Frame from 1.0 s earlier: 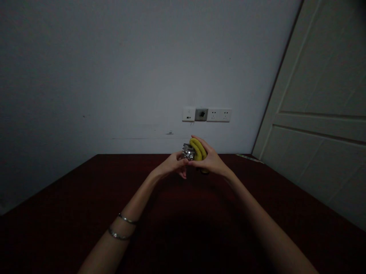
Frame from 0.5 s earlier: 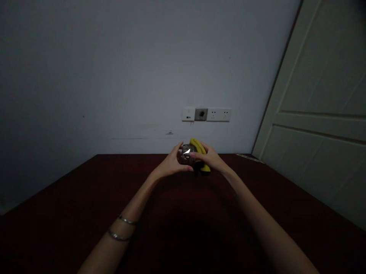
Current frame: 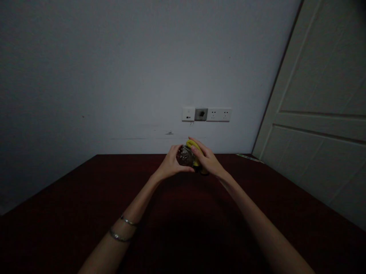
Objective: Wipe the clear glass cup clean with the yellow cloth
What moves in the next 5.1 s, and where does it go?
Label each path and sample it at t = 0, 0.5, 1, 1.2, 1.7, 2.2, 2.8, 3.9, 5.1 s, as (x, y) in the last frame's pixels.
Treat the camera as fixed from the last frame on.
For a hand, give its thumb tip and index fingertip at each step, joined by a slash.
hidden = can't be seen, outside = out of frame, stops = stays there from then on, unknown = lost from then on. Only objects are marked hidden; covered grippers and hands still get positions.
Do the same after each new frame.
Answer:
left hand: (193, 171)/(186, 146) (197, 177)/(193, 147) (196, 171)/(191, 147) (197, 170)/(191, 149) (196, 172)/(192, 150) (197, 169)/(193, 152) (197, 169)/(193, 151) (191, 158)/(191, 157) (193, 172)/(190, 149)
right hand: (191, 148)/(188, 138) (195, 143)/(189, 141) (189, 149)/(186, 143) (188, 150)/(185, 143) (194, 146)/(189, 140) (194, 146)/(190, 140) (193, 150)/(190, 143) (189, 167)/(190, 138) (187, 157)/(190, 143)

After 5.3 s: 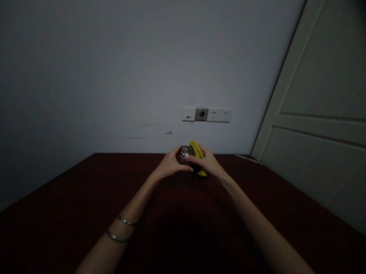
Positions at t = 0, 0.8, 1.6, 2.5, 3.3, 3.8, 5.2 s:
yellow cloth: (198, 155) (198, 156) (198, 153) (191, 151) (195, 154) (198, 155) (200, 154)
left hand: (192, 170)/(189, 150) (196, 170)/(190, 145) (196, 174)/(195, 146) (191, 163)/(189, 149) (194, 164)/(191, 149) (195, 168)/(192, 150) (188, 156)/(184, 146)
right hand: (187, 155)/(189, 142) (195, 147)/(191, 140) (192, 148)/(189, 143) (186, 159)/(180, 151) (191, 154)/(188, 145) (193, 150)/(191, 141) (187, 162)/(194, 138)

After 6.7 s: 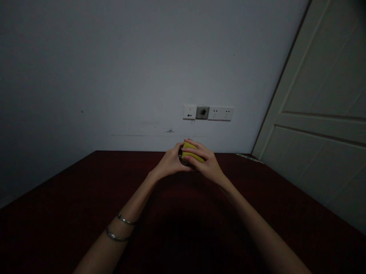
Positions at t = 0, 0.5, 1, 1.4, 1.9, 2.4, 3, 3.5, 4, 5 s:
clear glass cup: (181, 156) (179, 154) (183, 153) (184, 155) (185, 155) (190, 155) (189, 155) (184, 153) (189, 154) (186, 151)
yellow cloth: (193, 152) (189, 153) (196, 151) (196, 152) (195, 151) (202, 158) (200, 156) (197, 153) stops
left hand: (194, 169)/(189, 144) (192, 166)/(188, 147) (196, 166)/(191, 147) (195, 166)/(190, 149) (196, 167)/(191, 149) (199, 169)/(195, 152) (199, 165)/(194, 153) (195, 155)/(193, 155) (188, 162)/(194, 157) (196, 167)/(190, 141)
right hand: (187, 156)/(182, 149) (185, 157)/(181, 148) (191, 152)/(188, 144) (189, 155)/(186, 147) (189, 152)/(186, 145) (199, 143)/(193, 141) (198, 144)/(193, 140) (187, 171)/(192, 136) (187, 166)/(194, 136) (195, 148)/(193, 136)

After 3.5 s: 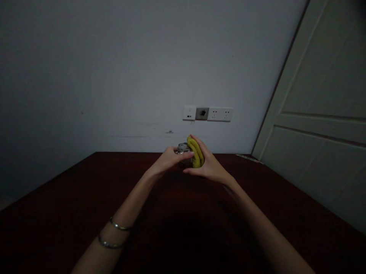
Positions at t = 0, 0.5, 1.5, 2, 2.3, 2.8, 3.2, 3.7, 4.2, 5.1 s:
left hand: (195, 154)/(193, 154) (188, 162)/(193, 157) (195, 167)/(190, 141) (196, 171)/(192, 140) (197, 168)/(194, 140) (193, 166)/(192, 144) (199, 168)/(194, 147) (197, 163)/(194, 149) (196, 164)/(192, 148) (196, 160)/(194, 152)
right hand: (186, 172)/(191, 135) (186, 166)/(193, 135) (194, 147)/(193, 135) (199, 141)/(194, 136) (190, 150)/(188, 140) (187, 156)/(183, 146) (193, 146)/(191, 138) (193, 149)/(191, 140) (190, 149)/(188, 141) (199, 146)/(194, 135)

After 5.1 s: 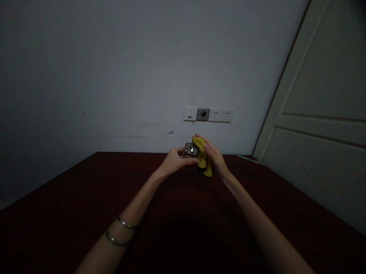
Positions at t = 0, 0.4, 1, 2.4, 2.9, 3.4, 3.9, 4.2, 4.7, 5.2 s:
left hand: (199, 161)/(196, 153) (196, 149)/(196, 152) (196, 172)/(190, 136) (198, 170)/(195, 143) (200, 165)/(196, 148) (198, 164)/(194, 148) (201, 168)/(196, 149) (200, 170)/(195, 146) (197, 164)/(195, 151) (197, 156)/(195, 160)
right hand: (202, 147)/(196, 136) (188, 162)/(197, 134) (192, 150)/(196, 138) (192, 153)/(188, 146) (195, 151)/(192, 144) (192, 157)/(190, 150) (193, 150)/(190, 145) (195, 149)/(192, 143) (198, 157)/(193, 137) (190, 169)/(193, 137)

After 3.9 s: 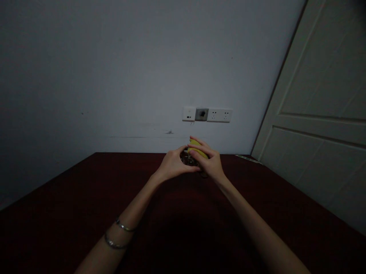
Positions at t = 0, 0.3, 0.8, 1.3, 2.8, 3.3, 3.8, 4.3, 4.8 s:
clear glass cup: (188, 158) (188, 157) (187, 155) (188, 155) (191, 157) (191, 160) (188, 159) (182, 155) (181, 151)
yellow cloth: (197, 151) (199, 155) (198, 157) (199, 154) (199, 157) (200, 151) (196, 150) (193, 153) (190, 153)
left hand: (199, 169)/(194, 150) (199, 171)/(194, 147) (195, 165)/(193, 152) (196, 157)/(193, 161) (196, 176)/(194, 146) (196, 173)/(195, 149) (197, 171)/(193, 148) (195, 168)/(191, 150) (194, 167)/(189, 149)
right hand: (191, 151)/(188, 146) (193, 150)/(190, 144) (196, 158)/(192, 139) (189, 170)/(191, 138) (197, 144)/(191, 141) (192, 148)/(188, 143) (190, 152)/(187, 145) (187, 159)/(183, 153) (185, 161)/(180, 154)

